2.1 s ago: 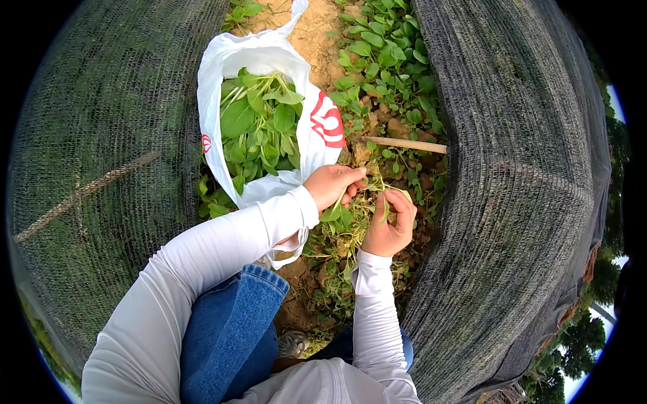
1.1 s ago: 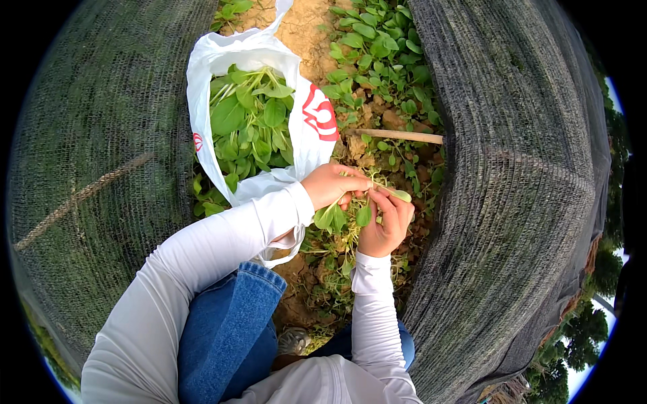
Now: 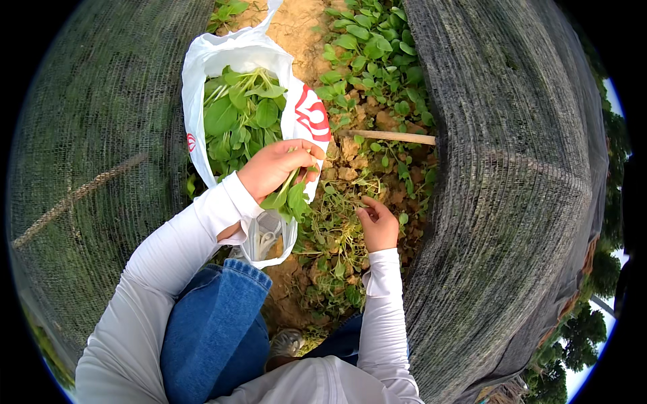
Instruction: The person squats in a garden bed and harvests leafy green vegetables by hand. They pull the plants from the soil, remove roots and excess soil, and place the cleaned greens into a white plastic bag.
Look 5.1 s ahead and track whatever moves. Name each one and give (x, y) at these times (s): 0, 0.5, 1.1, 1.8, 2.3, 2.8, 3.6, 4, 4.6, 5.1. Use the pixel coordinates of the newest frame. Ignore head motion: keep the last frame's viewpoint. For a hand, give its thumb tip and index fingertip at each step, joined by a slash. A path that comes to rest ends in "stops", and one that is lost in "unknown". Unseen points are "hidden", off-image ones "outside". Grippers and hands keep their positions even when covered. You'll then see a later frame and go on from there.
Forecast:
bunch of leafy greens: (289, 192) (221, 112) (259, 108) hidden hidden hidden hidden hidden hidden hidden
leafy green seedling: hidden (428, 183) (431, 186) (400, 203) (351, 200) (344, 206) (341, 201) (350, 196) (346, 184) (344, 181)
left hand: (313, 158)/(320, 162) (222, 101)/(223, 95) (262, 94)/(259, 70) (370, 195)/(368, 195) (360, 179)/(359, 182) (359, 190)/(356, 188) (352, 183)/(353, 184) (353, 189)/(353, 192) (359, 184)/(357, 183) (354, 181)/(352, 183)
right hand: (365, 206)/(367, 198) (419, 191)/(431, 189) (424, 190)/(434, 191) (393, 199)/(400, 195) (363, 208)/(364, 190) (368, 192)/(369, 190) (352, 201)/(354, 199) (367, 192)/(367, 185) (368, 199)/(384, 182) (379, 198)/(377, 194)

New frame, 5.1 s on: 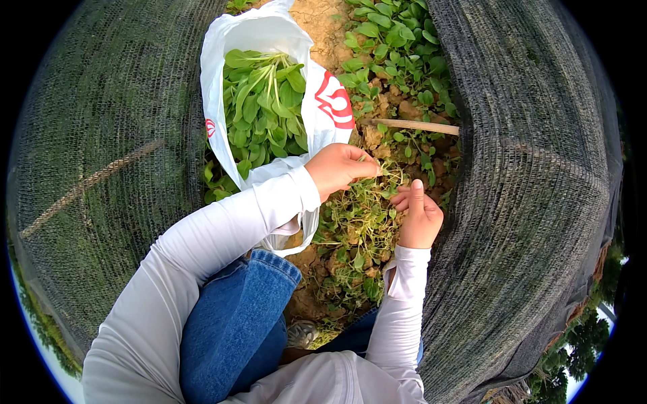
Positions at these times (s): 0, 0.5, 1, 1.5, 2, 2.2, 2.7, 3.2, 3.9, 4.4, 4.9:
leafy green seedling: (368, 170) (376, 175) (369, 172) (261, 88) (241, 91) stops
left hand: (379, 170)/(377, 172) (381, 176)/(375, 180) (377, 179)/(372, 182) (272, 95)/(272, 83) (265, 91)/(259, 57) stops
right hand: (402, 188)/(400, 185) (400, 178)/(394, 172) (381, 179)/(379, 175) (429, 199)/(430, 208) (597, 287)/(606, 264) (600, 283)/(610, 262) unknown

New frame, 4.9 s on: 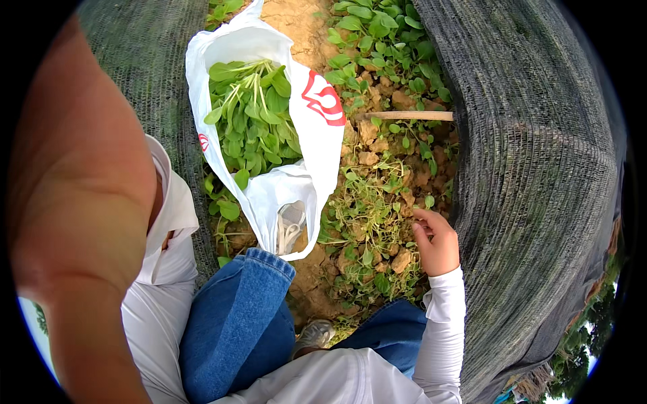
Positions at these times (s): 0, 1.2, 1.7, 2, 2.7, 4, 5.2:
bunch of leafy greens: hidden (443, 146) (393, 200) (372, 191) (353, 211) (345, 200) (349, 201)
leafy green seedling: hidden hidden hidden hidden hidden (450, 108) (453, 149)
right hand: (419, 225)/(419, 211) (456, 157)/(460, 159) (382, 204)/(393, 195) (392, 204)/(395, 190) (386, 199)/(391, 189) (439, 113)/(445, 124) (445, 142)/(445, 138)

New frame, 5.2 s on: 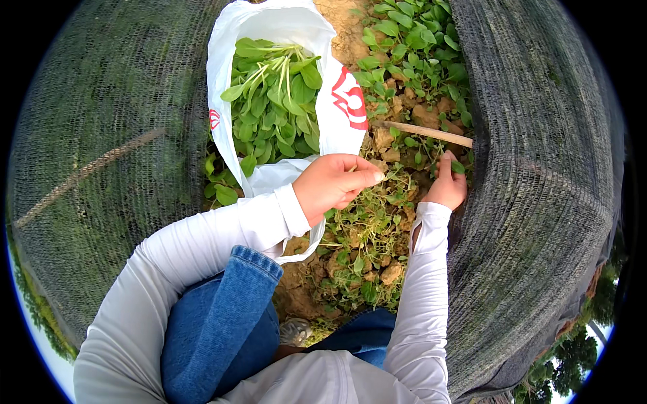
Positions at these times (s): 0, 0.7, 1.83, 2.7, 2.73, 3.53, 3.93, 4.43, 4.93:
bunch of leafy greens: (342, 202) (346, 207) (352, 196) (341, 200) (341, 200) (357, 195) (348, 193) (343, 200) (346, 202)
leafy green seedling: (455, 165) (388, 204) (362, 194) hidden hidden hidden hidden hidden hidden
leafy green seedling: hidden hidden hidden (443, 151) (445, 152) (385, 196) (369, 197) (362, 195) (368, 192)
left hand: (376, 176)/(377, 180) (388, 190)/(387, 193) (367, 174)/(367, 182) (365, 171)/(366, 176) (366, 171)/(367, 176) (386, 177)/(389, 174) (378, 175)/(384, 183) (373, 181)/(379, 190) (374, 187)/(372, 193)
right hand: (448, 157)/(448, 152) (392, 204)/(389, 199) (420, 168)/(424, 161) (439, 149)/(442, 150) (441, 149)/(444, 150) (400, 191)/(400, 188) (411, 180)/(398, 176) (390, 177)/(380, 173) (381, 186)/(381, 181)

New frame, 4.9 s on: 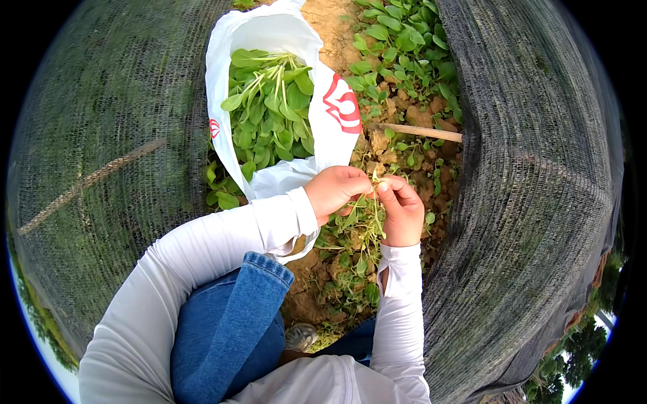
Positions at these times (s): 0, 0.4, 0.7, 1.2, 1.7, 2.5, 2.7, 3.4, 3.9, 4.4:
bunch of leafy greens: (347, 205) (342, 202) (308, 184) (302, 181) (303, 182) (357, 191) (352, 191) (352, 201) (347, 202) (344, 205)
leafy green seedling: hidden hidden (393, 90) (393, 90) (391, 90) (403, 166) (387, 180) (382, 186) (370, 187) (363, 189)
left hand: (373, 188)/(371, 194) (361, 185)/(364, 192) (326, 141)/(334, 152) (325, 137)/(325, 148) (327, 140)/(326, 149) (390, 157)/(393, 158) (382, 156)/(384, 166) (376, 170)/(376, 180) (371, 174)/(373, 180) (370, 177)/(371, 182)
right hand: (380, 186)/(380, 182) (396, 179)/(394, 176) (395, 116)/(396, 111) (392, 110)/(391, 106) (395, 108)/(394, 104) (401, 165)/(395, 164) (403, 171)/(393, 165) (386, 177)/(391, 176) (380, 183)/(386, 182) (379, 177)/(378, 173)

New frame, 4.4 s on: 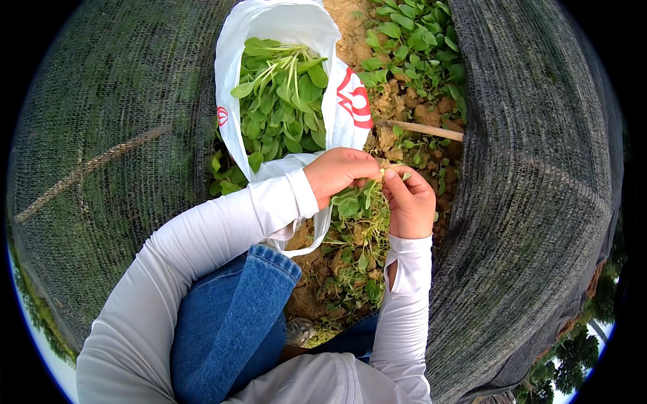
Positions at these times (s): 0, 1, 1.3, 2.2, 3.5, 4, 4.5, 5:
white plastic bag with red logo: (291, 111) (291, 111) (291, 111) (291, 111) (291, 111) (291, 111) (288, 110) (298, 123)
bunch of leafy greens: (352, 199) (292, 151) (301, 153) (355, 178) (345, 172) (299, 140) (306, 70) hidden
leafy green seedling: (372, 78) (379, 77) (388, 83) (398, 154) (360, 163) (318, 136) hidden hidden
left hand: (380, 172)/(380, 178) (309, 121)/(312, 118) (324, 133)/(323, 118) (384, 142)/(390, 148) (369, 143)/(364, 156) (312, 96)/(307, 118) (297, 76)/(297, 68) (308, 86)/(314, 62)
right hand: (388, 173)/(387, 169) (380, 94)/(386, 87) (390, 93)/(399, 94) (398, 156)/(392, 157) (395, 142)/(395, 132) (393, 108)/(393, 103) (387, 57)/(395, 48) (381, 54)/(384, 53)

